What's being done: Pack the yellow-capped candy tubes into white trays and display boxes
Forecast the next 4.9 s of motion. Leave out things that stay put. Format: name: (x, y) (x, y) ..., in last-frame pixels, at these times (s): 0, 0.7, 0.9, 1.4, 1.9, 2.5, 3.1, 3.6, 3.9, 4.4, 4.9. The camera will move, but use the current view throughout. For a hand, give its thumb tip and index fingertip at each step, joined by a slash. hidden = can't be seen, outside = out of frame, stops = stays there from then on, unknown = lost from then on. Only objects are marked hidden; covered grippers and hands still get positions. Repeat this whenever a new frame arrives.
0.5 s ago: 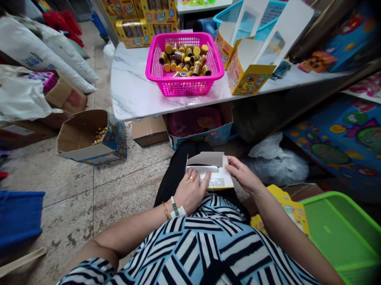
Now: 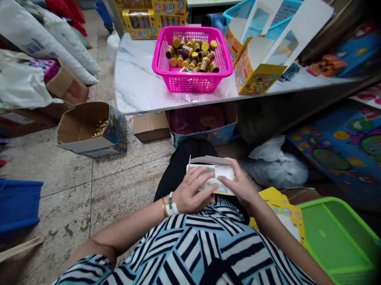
yellow windowed display box: (213, 176) (209, 180) (211, 182) (210, 177) (211, 176) (211, 179) (213, 184) (218, 161) (209, 165) (205, 164) (254, 114)
left hand: (212, 200)/(216, 187) (195, 171)/(192, 154) (197, 173)/(195, 154) (203, 167)/(201, 161) (202, 173)/(204, 163) (201, 171)/(203, 166) (204, 174)/(207, 168) (195, 174)/(197, 157) (191, 173)/(185, 157) (194, 166)/(193, 155) (187, 135)/(169, 107)
right hand: (220, 176)/(222, 160) (221, 184)/(225, 157) (227, 180)/(222, 162) (218, 174)/(216, 162) (215, 171)/(214, 158) (217, 173)/(214, 163) (229, 167)/(224, 164) (222, 186)/(239, 156) (222, 196)/(215, 180) unknown

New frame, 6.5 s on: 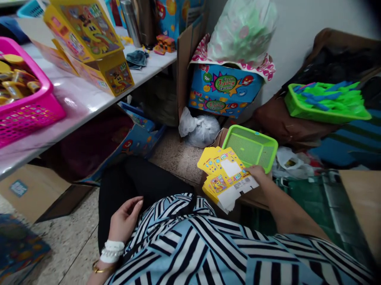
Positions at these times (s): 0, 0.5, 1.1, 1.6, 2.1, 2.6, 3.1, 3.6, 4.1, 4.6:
left hand: (143, 202)/(142, 198) (208, 182)/(212, 176) (213, 186)/(213, 175) (215, 186)/(215, 178) (212, 183)/(212, 173) unknown

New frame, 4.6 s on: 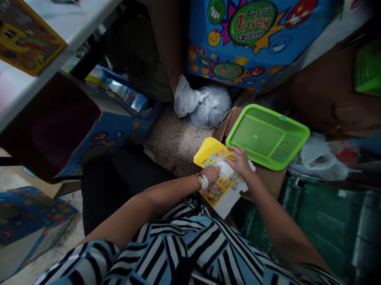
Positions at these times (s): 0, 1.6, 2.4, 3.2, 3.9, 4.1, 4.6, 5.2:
yellow windowed display box: hidden (219, 170) (215, 177) outside outside outside outside outside
stack of flat yellow box blanks: (221, 176) (179, 239) stops
left hand: (217, 174)/(216, 173) (164, 172)/(166, 173) (102, 212)/(114, 208) outside outside outside outside outside/(54, 267)
right hand: (225, 158)/(226, 154) (237, 159)/(245, 157) (235, 163)/(242, 168) outside/(55, 258) (79, 280)/(67, 263) outside/(88, 269) (95, 256)/(88, 246) (55, 239)/outside

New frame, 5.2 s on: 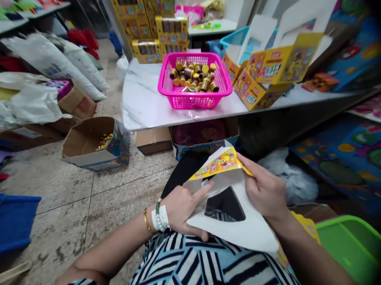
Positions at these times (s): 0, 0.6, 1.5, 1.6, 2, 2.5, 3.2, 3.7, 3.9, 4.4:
yellow windowed display box: (225, 194) (210, 163) (205, 170) (208, 174) (212, 175) (207, 180) (210, 187) (211, 184) (214, 186) (211, 190)
left hand: (207, 237)/(212, 183) (191, 169)/(199, 159) (181, 169)/(194, 163) (180, 170)/(193, 164) (184, 168)/(197, 166) (182, 167)/(197, 168) (195, 170)/(197, 158) (200, 167)/(200, 160) (202, 168)/(200, 166) (198, 176)/(196, 171)
right hand: (250, 172)/(238, 154) (231, 193)/(231, 176) (216, 191)/(212, 174) (230, 181)/(230, 163) (216, 168)/(209, 154) (207, 175)/(208, 155) (209, 178)/(199, 162) (220, 166)/(211, 159) (247, 188)/(229, 166) (218, 189)/(242, 163)

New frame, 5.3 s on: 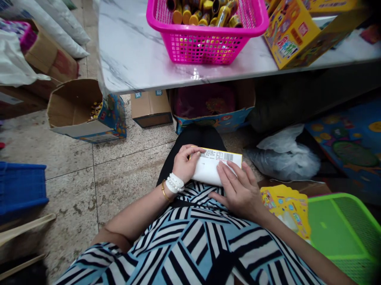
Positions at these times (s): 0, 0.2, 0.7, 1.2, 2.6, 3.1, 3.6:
yellow windowed display box: (214, 166) (214, 168) (215, 164) (218, 165) (230, 150) outside outside
left hand: (199, 152)/(204, 151) (199, 153)/(204, 152) (207, 165)/(206, 163) (209, 166)/(203, 155) (193, 145)/(200, 137) unknown
right hand: (215, 192)/(216, 167) (212, 189)/(208, 172) (216, 179)/(209, 167) (224, 177)/(235, 159) (267, 174)/(259, 134) unknown

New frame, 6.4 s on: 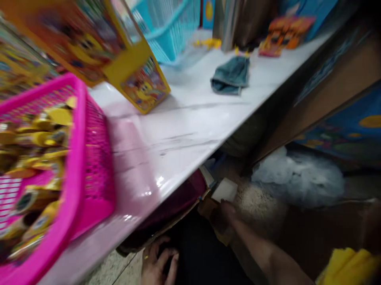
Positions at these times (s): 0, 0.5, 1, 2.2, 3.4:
yellow windowed display box: hidden hidden (190, 50) (88, 47) (138, 77)
yellow windowed display box: hidden hidden (357, 47) (173, 122) hidden

